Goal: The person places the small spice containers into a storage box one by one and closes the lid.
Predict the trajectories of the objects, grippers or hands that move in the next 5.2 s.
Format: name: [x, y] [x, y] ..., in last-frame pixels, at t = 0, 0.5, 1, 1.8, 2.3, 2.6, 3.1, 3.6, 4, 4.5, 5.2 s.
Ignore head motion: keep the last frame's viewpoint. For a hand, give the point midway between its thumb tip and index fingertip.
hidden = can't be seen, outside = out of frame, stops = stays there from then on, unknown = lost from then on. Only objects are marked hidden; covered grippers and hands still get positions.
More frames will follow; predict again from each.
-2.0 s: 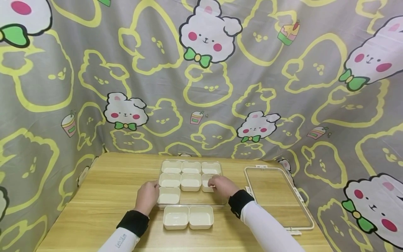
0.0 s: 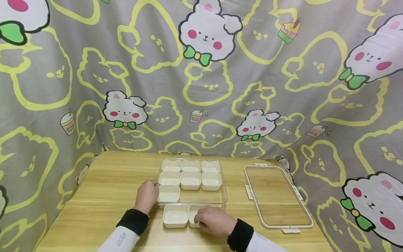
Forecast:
small cream spice container: [200, 216] [200, 217] [200, 215] [198, 193] [190, 192] stops
right hand: [198, 227] [200, 225] [201, 221] [200, 199] [193, 198] [193, 199] [189, 202] [187, 204] [187, 204] [185, 203] [175, 222]

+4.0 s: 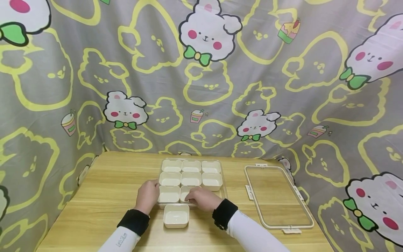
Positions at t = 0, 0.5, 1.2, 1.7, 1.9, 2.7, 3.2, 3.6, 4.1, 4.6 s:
small cream spice container: [176, 216] [176, 216] [175, 216] [175, 216] [175, 216] [174, 218] [178, 209] [193, 194] [210, 190] [213, 191]
right hand: [188, 204] [185, 203] [175, 223] [173, 229] [175, 228] [175, 228] [181, 217] [195, 201] [212, 195] [217, 197]

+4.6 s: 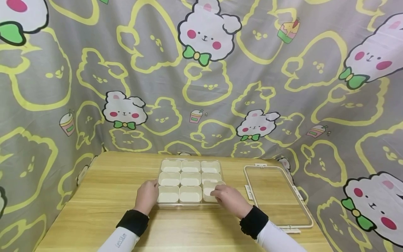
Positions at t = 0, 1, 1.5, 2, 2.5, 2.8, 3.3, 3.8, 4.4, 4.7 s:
right hand: [216, 197] [215, 203] [215, 202] [217, 199] [229, 194] [240, 194] [252, 197] [257, 200] stops

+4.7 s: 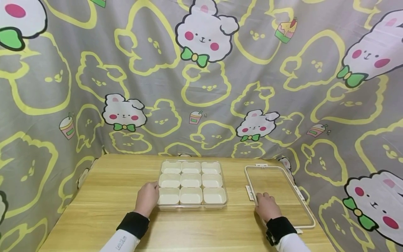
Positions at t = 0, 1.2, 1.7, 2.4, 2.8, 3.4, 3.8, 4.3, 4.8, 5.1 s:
clear box lid with cream handles: [278, 196] [274, 195] [269, 195] [260, 195] stops
right hand: [259, 203] [259, 198] [259, 195] [258, 191] [262, 190] [272, 190] [279, 193] [283, 196] [283, 196] [287, 194]

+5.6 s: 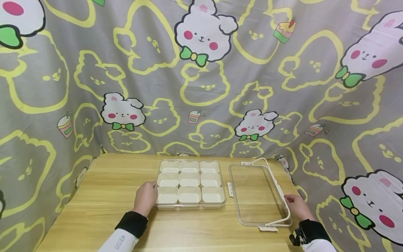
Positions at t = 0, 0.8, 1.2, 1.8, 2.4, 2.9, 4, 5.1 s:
right hand: [287, 200] [285, 210] [287, 209] [288, 201] [287, 196] [285, 194] [269, 194] [269, 193]

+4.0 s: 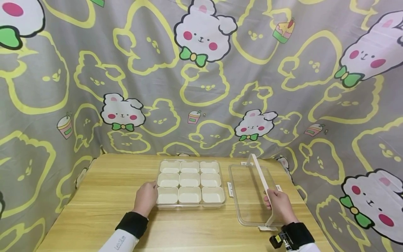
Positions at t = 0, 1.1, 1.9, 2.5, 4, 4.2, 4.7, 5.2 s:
clear box lid with cream handles: [257, 194] [256, 195] [258, 192] [253, 185] [199, 178] [197, 178] [193, 179] [190, 181]
left hand: [155, 186] [155, 186] [155, 186] [155, 186] [144, 189] stops
right hand: [269, 193] [269, 193] [276, 186] [269, 176] [223, 161] [220, 160] [216, 159] [211, 162]

